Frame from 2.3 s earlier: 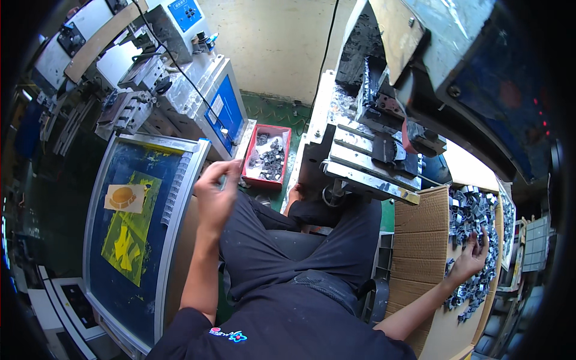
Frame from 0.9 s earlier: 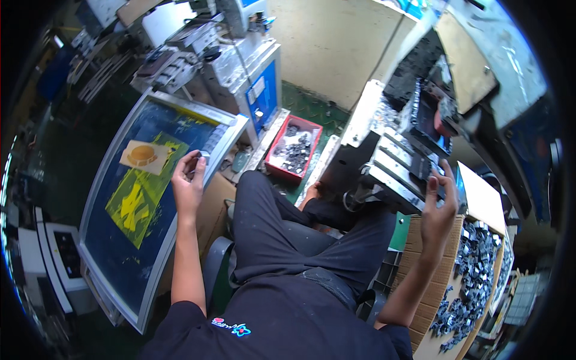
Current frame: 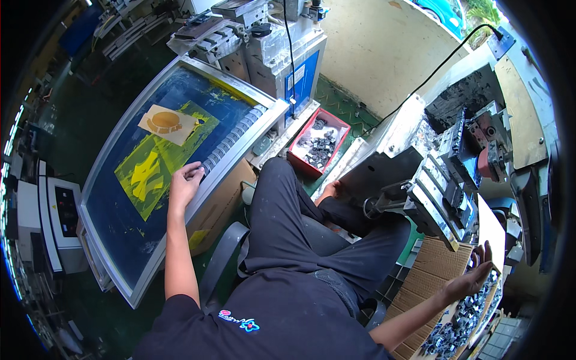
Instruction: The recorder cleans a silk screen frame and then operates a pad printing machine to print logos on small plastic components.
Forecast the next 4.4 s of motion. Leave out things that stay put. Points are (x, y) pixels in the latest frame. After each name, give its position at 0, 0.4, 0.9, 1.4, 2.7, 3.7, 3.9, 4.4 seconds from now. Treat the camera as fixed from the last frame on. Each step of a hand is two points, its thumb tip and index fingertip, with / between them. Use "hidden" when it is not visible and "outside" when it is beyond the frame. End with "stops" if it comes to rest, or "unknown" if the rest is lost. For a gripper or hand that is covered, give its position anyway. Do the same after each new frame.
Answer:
small dark plastic clip: (457, 197) (457, 197) (457, 197) (457, 197) (409, 171) (183, 180) (187, 179) (193, 178)
small dark plastic clip: hidden hidden hidden (475, 300) (462, 199) (456, 198) stops
left hand: (203, 170)/(199, 164) (201, 172)/(198, 165) (191, 172)/(190, 167) (281, 136)/(280, 141) (406, 180)/(400, 158) (192, 179)/(185, 173) (198, 178)/(191, 170) (199, 176)/(197, 170)
right hand: (490, 266)/(490, 245) (479, 287)/(481, 284) (456, 303)/(456, 305) (474, 295)/(479, 295) (460, 213)/(465, 207) (482, 228)/(476, 211) (484, 240)/(479, 222) (484, 256)/(478, 240)

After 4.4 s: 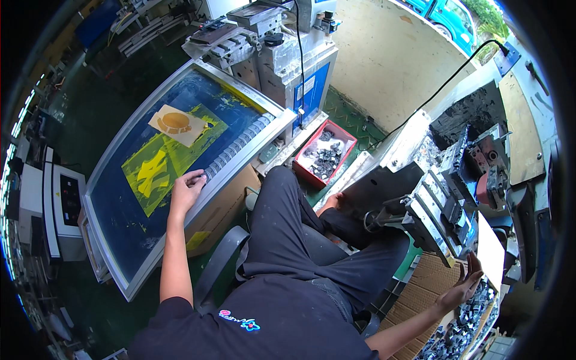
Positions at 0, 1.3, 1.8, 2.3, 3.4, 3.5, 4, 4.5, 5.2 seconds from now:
small dark plastic clip: (455, 213) (455, 213) (455, 213) (455, 213) (244, 137) (211, 140) (176, 177) (188, 179) (197, 184)
small dark plastic clip: hidden hidden hidden (470, 330) (464, 207) (464, 208) (456, 212) stops
left hand: (204, 178)/(203, 172) (201, 176)/(198, 170) (185, 146)/(189, 157) (434, 204)/(441, 194) (242, 138)/(240, 132) (208, 142)/(207, 136) (177, 177)/(172, 173) (190, 184)/(186, 175) (197, 185)/(197, 177)
right hand: (481, 273)/(476, 256) (471, 296)/(474, 292) (447, 318)/(454, 318) (468, 326)/(474, 325) (467, 213)/(464, 213) (468, 214)/(467, 214) (468, 224)/(468, 216) (484, 269)/(482, 257) (481, 276)/(477, 264)

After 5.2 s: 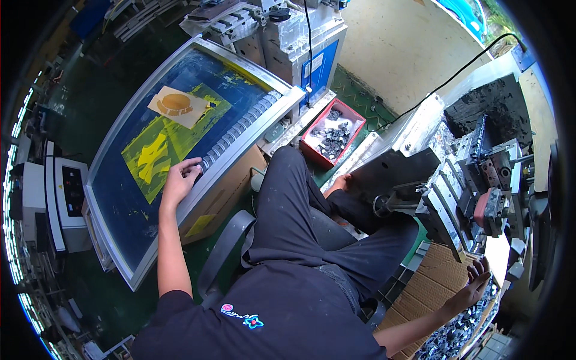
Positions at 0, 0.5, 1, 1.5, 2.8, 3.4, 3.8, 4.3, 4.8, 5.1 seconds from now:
small dark plastic clip: (469, 206) (469, 206) (469, 206) (469, 206) (477, 186) (238, 132) (183, 175) (193, 172) (192, 177) (198, 172)
small dark plastic clip: hidden hidden hidden (463, 304) (479, 206) (475, 212) (470, 205) stops
left hand: (199, 168)/(200, 160) (198, 166)/(200, 160) (186, 153)/(185, 151) (413, 176)/(415, 170) (480, 198)/(476, 181) (244, 131)/(240, 121) (185, 178)/(180, 169) (199, 173)/(196, 165) (195, 173)/(195, 167) (180, 156)/(180, 153)
right hand: (488, 274)/(484, 259) (487, 274)/(483, 261) (460, 305)/(465, 301) (461, 300)/(467, 299) (483, 209)/(481, 208) (478, 218)/(480, 211) (492, 246)/(496, 236) (493, 273)/(496, 264) (465, 302)/(470, 307) (455, 314)/(459, 313)

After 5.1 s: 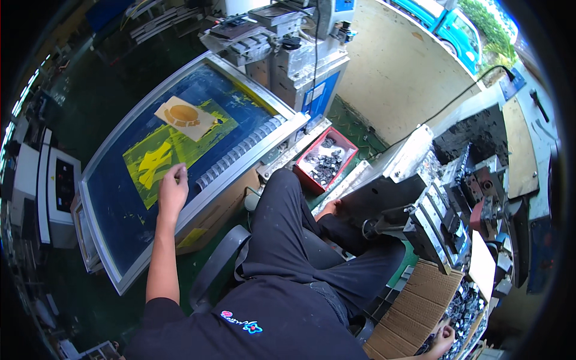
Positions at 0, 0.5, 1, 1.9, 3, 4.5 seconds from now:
small dark plastic clip: (453, 222) (453, 222) (453, 227) (284, 147) (191, 189) (193, 190)
small dark plastic clip: hidden (452, 336) (470, 266) (455, 225) stops
left hand: (183, 166)/(183, 164) (370, 180)/(366, 184) (451, 240)/(461, 218) (290, 146)/(284, 134) (194, 191)/(192, 183) (448, 237)/(456, 220)
right hand: (442, 327)/(446, 326) (453, 332)/(454, 331) (470, 272)/(479, 263) (457, 232)/(458, 229) (478, 285)/(476, 265) (450, 318)/(450, 321)

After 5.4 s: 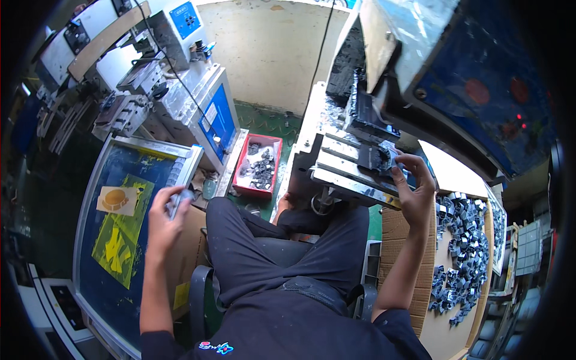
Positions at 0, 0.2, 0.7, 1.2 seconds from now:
small dark plastic clip: (184, 196) (135, 245) (134, 265) (146, 263)
left hand: (188, 202)/(182, 189) (136, 250)/(131, 242) (136, 269)/(130, 263) (150, 266)/(145, 259)
right hand: (395, 168)/(398, 159) (391, 166)/(392, 160) (402, 161)/(401, 161) (439, 182)/(431, 165)

